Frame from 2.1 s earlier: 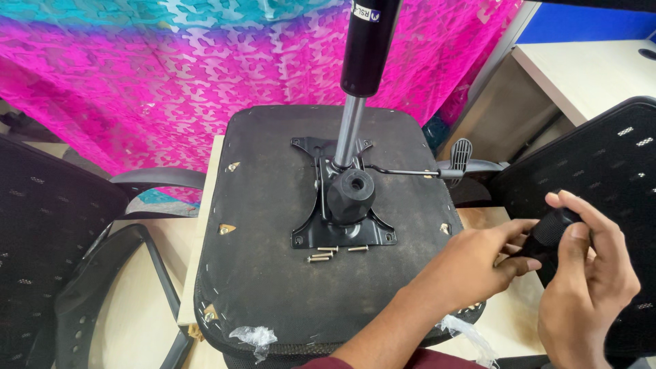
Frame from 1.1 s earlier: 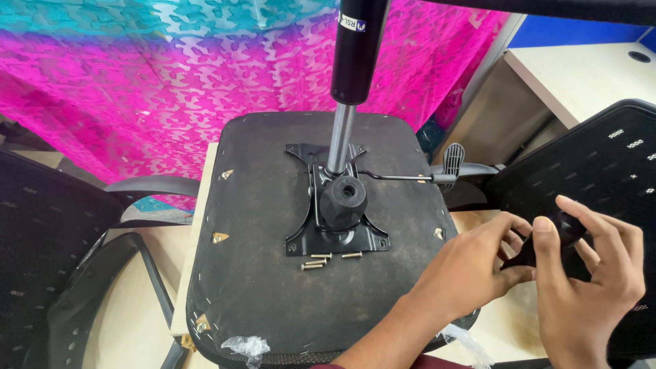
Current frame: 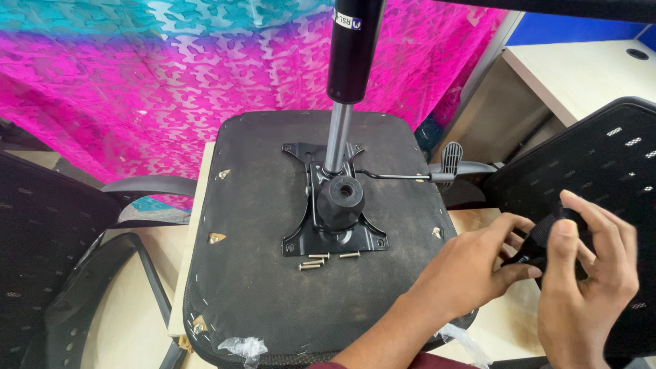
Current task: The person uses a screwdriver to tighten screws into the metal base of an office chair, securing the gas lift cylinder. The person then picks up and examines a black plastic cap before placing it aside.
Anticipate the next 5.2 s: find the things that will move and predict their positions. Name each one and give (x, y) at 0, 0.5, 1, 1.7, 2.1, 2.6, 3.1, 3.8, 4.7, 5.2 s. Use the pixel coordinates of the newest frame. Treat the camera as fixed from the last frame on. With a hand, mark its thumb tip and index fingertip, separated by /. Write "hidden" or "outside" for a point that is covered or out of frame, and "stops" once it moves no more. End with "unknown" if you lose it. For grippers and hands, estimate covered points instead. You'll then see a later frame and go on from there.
left hand: (542, 275)/(526, 230) (543, 279)/(520, 235) (540, 280)/(530, 228) (545, 278)/(531, 225) (543, 281)/(530, 227) (540, 283)/(536, 233) (541, 279)/(538, 227) stops
right hand: (561, 219)/(570, 200) (547, 224)/(564, 206) (562, 220)/(577, 194) (546, 233)/(568, 216) (553, 229)/(572, 209) (570, 229)/(587, 200) (564, 227)/(586, 201) (579, 230)/(593, 198) (566, 228)/(584, 201) (561, 234)/(580, 218)

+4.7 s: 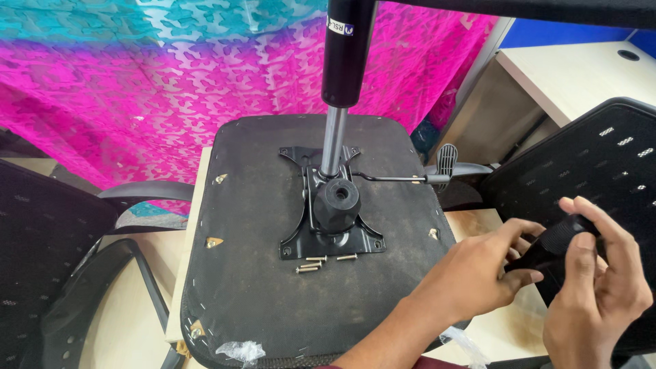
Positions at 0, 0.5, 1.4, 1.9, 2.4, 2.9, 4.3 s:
black-handled screwdriver: (539, 251) (530, 257) (535, 253) (542, 249) (544, 249) (544, 254) (512, 211)
left hand: (543, 281)/(536, 230) (546, 281)/(537, 229) (546, 280)/(537, 227) (544, 277)/(540, 229) (543, 280)/(538, 234) (552, 290)/(536, 244) (386, 273)/(384, 264)
right hand: (560, 228)/(578, 202) (556, 234)/(574, 218) (567, 220)/(583, 201) (580, 227)/(597, 195) (567, 228)/(585, 202) (583, 233)/(583, 205) (561, 186)/(575, 166)

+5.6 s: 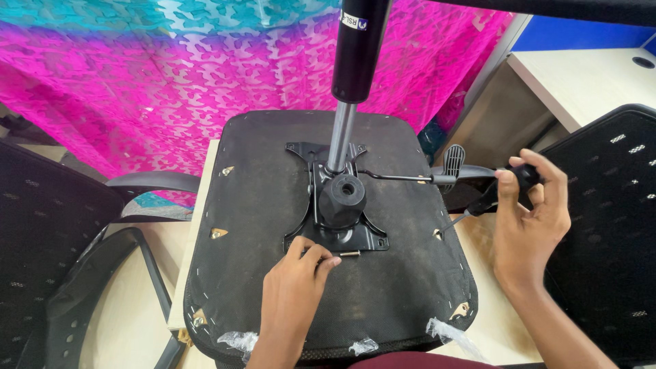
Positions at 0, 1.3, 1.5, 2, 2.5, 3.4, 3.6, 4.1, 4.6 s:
black-handled screwdriver: (489, 199) (490, 182) (481, 189) (485, 189) (488, 181) (487, 181) (484, 187) (489, 181) (483, 186)
left hand: (337, 258)/(324, 260) (496, 197)/(493, 158) (491, 197)/(482, 170) (495, 201)/(495, 156) (498, 194)/(501, 155) (495, 198)/(490, 164) (498, 199)/(498, 156) (500, 198)/(497, 158) (497, 195)/(488, 162)
right hand: (505, 174)/(524, 157) (512, 169)/(518, 141) (495, 170)/(511, 146) (502, 159)/(515, 134) (511, 167)/(534, 137) (513, 162)/(513, 140) (504, 164)/(526, 135) (517, 166)/(517, 143) (500, 169)/(511, 148)

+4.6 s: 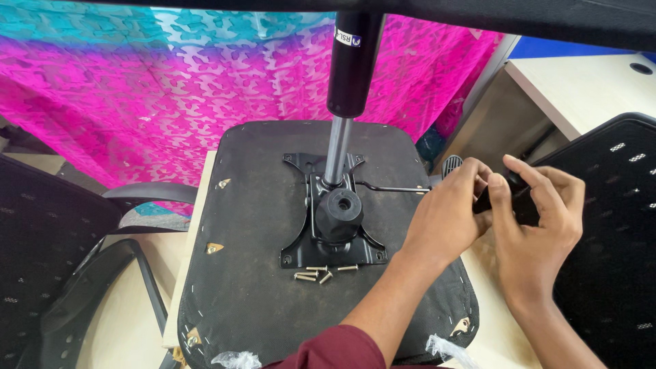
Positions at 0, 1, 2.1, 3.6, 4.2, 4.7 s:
black-handled screwdriver: (484, 201) (491, 192) stops
left hand: (498, 210)/(488, 176) (500, 208)/(498, 167) (500, 206)/(492, 170) (499, 211)/(493, 176) (507, 211)/(498, 168) (504, 206)/(494, 174)
right hand: (500, 184)/(511, 163) (517, 182)/(522, 154) (517, 180)/(513, 153) (517, 175)/(521, 151) (518, 179)/(535, 148) (520, 176)/(527, 146)

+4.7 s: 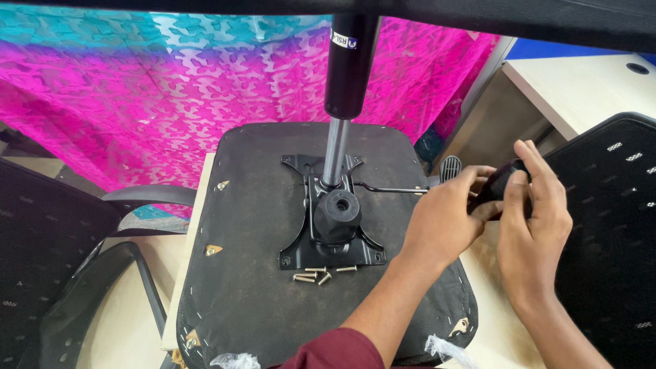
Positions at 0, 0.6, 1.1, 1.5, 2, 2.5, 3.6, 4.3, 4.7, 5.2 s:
black-handled screwdriver: (489, 191) (484, 197) (488, 190) (489, 188) (481, 197) stops
right hand: (515, 176)/(521, 146) (503, 170)/(516, 142) (516, 178)/(517, 145) (516, 173)/(521, 145) (497, 178)/(514, 153) (505, 173)/(528, 138) (497, 176)/(515, 146) (496, 175)/(515, 146) (489, 177)/(509, 149) (503, 170)/(517, 137)

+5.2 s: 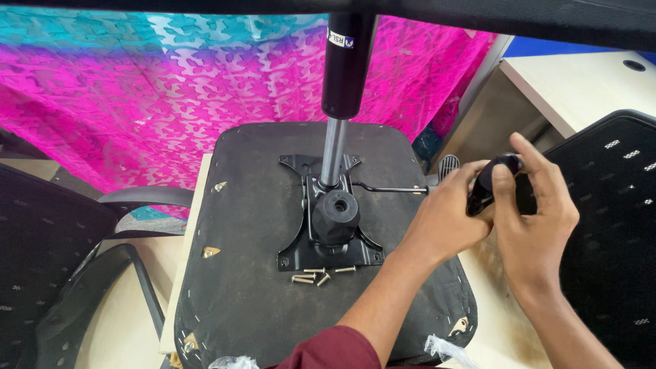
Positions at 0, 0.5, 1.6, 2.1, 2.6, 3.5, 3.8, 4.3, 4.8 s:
left hand: (495, 211)/(489, 167) (499, 207)/(491, 172) (491, 207)/(490, 170) (496, 210)/(486, 181) (449, 249)/(440, 223) (441, 243)/(434, 244) (443, 244)/(430, 245) (447, 247)/(440, 240) (445, 244)/(439, 239)
right hand: (501, 167)/(515, 134) (522, 170)/(515, 144) (514, 167)/(532, 133) (519, 167)/(527, 142) (500, 168)/(518, 140) (522, 170)/(543, 143) (523, 172)/(542, 144) (517, 177)/(536, 148) (518, 173)/(538, 142)

